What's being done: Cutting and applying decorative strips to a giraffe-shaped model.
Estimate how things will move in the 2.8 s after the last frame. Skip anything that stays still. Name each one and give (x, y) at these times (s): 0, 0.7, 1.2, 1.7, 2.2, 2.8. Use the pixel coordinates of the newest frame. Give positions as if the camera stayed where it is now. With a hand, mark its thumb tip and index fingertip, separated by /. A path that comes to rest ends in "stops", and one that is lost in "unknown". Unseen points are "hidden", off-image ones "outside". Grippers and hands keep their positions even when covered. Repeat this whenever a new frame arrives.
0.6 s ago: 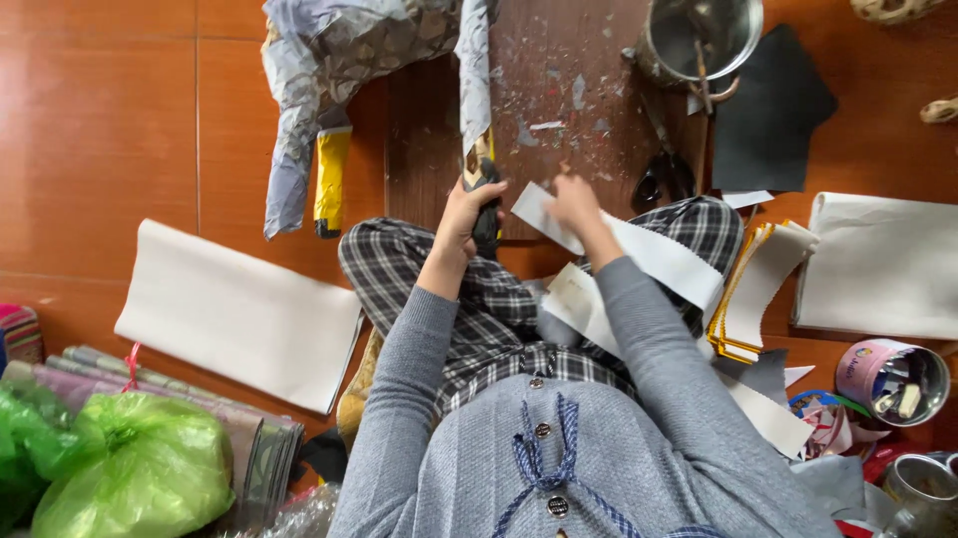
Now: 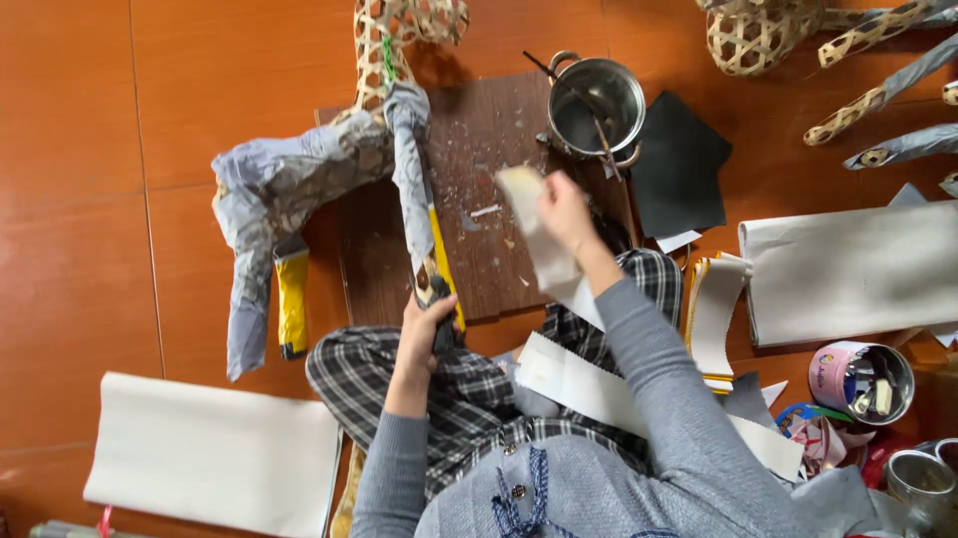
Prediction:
paper-covered woven giraffe model: (341, 157) (350, 156) (349, 163) (336, 191) stops
yellow and white paper strip: (557, 262) (579, 186) (550, 232) (506, 306) (508, 305) (529, 293)
left hand: (459, 296)/(441, 295) (463, 302)/(449, 300) (465, 287)/(453, 287) (383, 328)/(411, 318) (420, 312)/(423, 312) (426, 310)/(420, 304)
right hand: (544, 194)/(541, 192) (567, 117)/(560, 115) (533, 210)/(526, 182) (452, 327)/(430, 314) (493, 335)/(487, 364) (482, 304)/(497, 303)

